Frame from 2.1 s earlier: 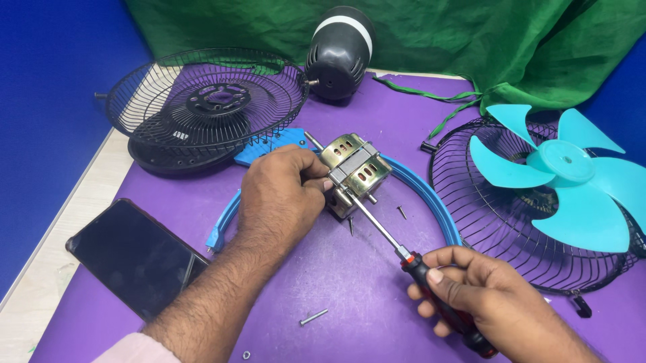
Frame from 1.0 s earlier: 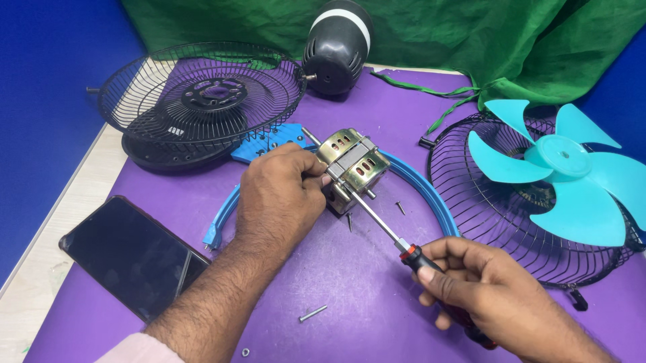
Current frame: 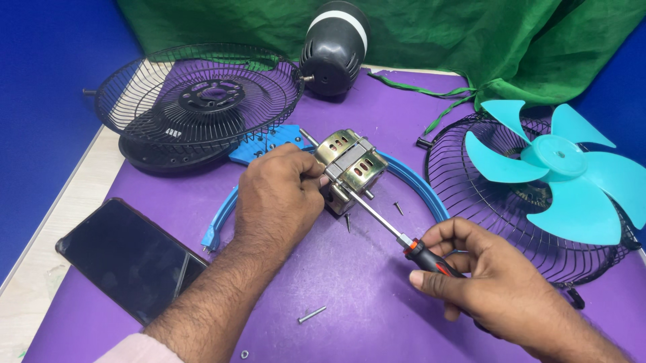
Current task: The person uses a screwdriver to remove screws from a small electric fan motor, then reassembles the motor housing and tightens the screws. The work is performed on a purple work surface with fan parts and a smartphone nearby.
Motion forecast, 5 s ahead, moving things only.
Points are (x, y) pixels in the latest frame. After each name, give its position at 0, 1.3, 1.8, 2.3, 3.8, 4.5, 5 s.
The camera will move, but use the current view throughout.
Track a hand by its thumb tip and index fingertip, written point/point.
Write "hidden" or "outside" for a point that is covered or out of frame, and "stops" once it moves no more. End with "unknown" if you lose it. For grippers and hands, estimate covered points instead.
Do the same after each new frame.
red and black screwdriver: (417, 252) (421, 248) (421, 246) (436, 236) (411, 269) (413, 263) (406, 258)
left hand: (315, 178)/(316, 177) (316, 178)/(318, 178) (316, 178)/(318, 178) (317, 180)/(317, 180) (339, 185)/(324, 175) (319, 181)/(319, 178) (315, 180)/(318, 180)
right hand: (412, 280)/(427, 257) (424, 237)/(412, 233) (422, 235)/(411, 235) (449, 201)/(424, 228) (427, 301)/(412, 262) (418, 295)/(418, 260) (416, 294)/(411, 256)

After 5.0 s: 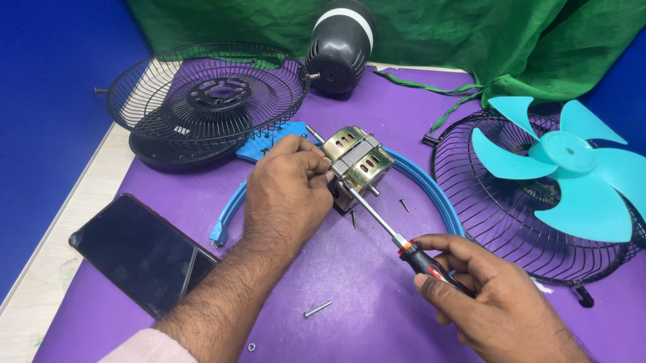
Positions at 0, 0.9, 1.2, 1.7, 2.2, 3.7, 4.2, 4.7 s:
red and black screwdriver: (412, 253) (416, 251) (416, 251) (414, 254) (420, 245) (420, 241) (422, 234) (427, 233)
left hand: (321, 175)/(324, 175) (318, 175)/(323, 176) (318, 176)/(323, 175) (319, 177)/(324, 177) (333, 179)/(326, 177) (352, 186)/(328, 175) (352, 182)/(327, 175) (353, 180)/(327, 174)
right hand: (421, 288)/(417, 251) (426, 288)/(424, 247) (424, 288)/(425, 246) (425, 297)/(424, 242) (430, 282)/(427, 241) (476, 297)/(463, 255) (484, 288)/(480, 256) (502, 260)/(478, 260)

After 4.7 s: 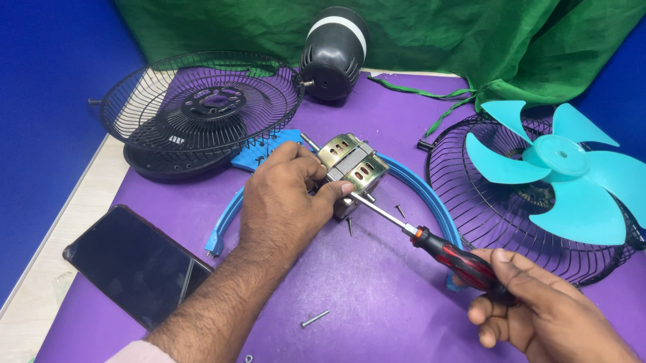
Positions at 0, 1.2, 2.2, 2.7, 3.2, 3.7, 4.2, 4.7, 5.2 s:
left hand: (348, 188)/(322, 182) (337, 182)/(323, 180) stops
right hand: (499, 265)/(475, 265) (503, 267)/(472, 277) (479, 272)/(467, 273) (470, 291)/(465, 272) (485, 270)/(462, 270) (491, 265)/(463, 272) (491, 267)/(463, 272) (491, 267)/(464, 271) (468, 288)/(462, 273)

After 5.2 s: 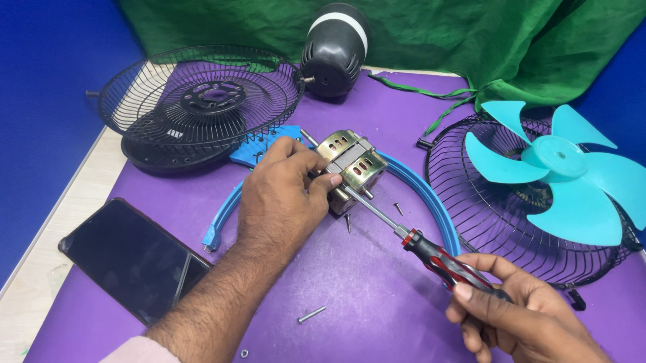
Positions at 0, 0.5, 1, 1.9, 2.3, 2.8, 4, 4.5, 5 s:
red and black screwdriver: (415, 242) (414, 242) (418, 240) (423, 238) (424, 236) stops
right hand: (465, 288)/(459, 274) (477, 275)/(460, 276) (460, 299)/(465, 269) (492, 257)/(469, 276) (480, 271)/(476, 267) (487, 267)/(479, 264) (495, 255)/(473, 268) (491, 256)/(476, 267) (483, 265)/(476, 263)

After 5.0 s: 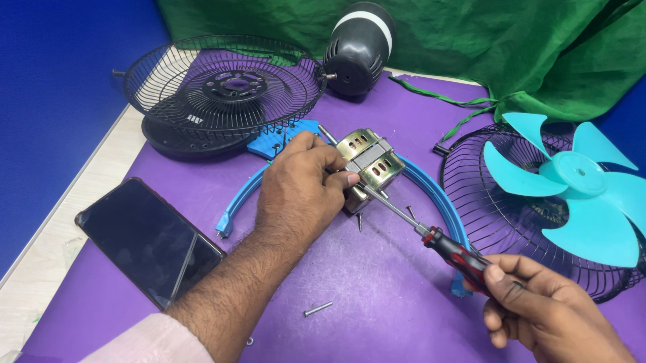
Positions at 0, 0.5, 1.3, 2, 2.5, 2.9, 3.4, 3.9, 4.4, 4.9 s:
red and black screwdriver: (435, 239) (436, 238) (437, 238) (436, 237) (436, 239) (439, 239) (429, 247) (403, 257) (391, 263) (392, 262)
right hand: (492, 275)/(484, 273) (485, 293)/(489, 266) (484, 296)/(494, 265) (494, 283)/(491, 264) (488, 277)/(484, 268) (515, 252)/(488, 279) (459, 298)/(467, 274) (436, 292)/(423, 292) (419, 298)/(403, 295) (414, 296)/(398, 294)

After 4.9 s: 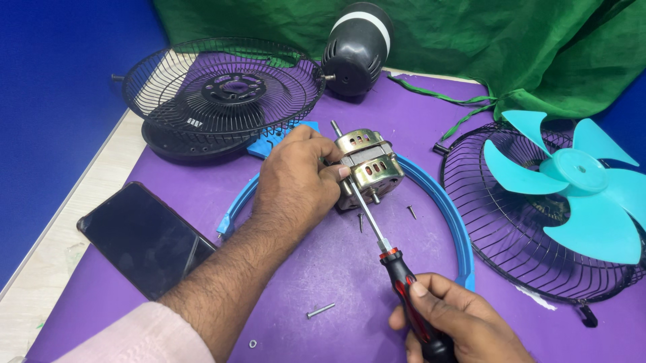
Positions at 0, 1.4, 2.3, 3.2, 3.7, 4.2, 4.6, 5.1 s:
red and black screwdriver: (393, 260) (399, 260) (409, 254) (402, 263) (408, 258) (403, 262) stops
right hand: (415, 294)/(399, 293) (412, 284)/(398, 285) (409, 284)/(422, 268) (415, 273)/(404, 283) (406, 274)/(406, 271) (407, 270)/(402, 288) (407, 265)/(389, 280) (418, 255)/(390, 278)

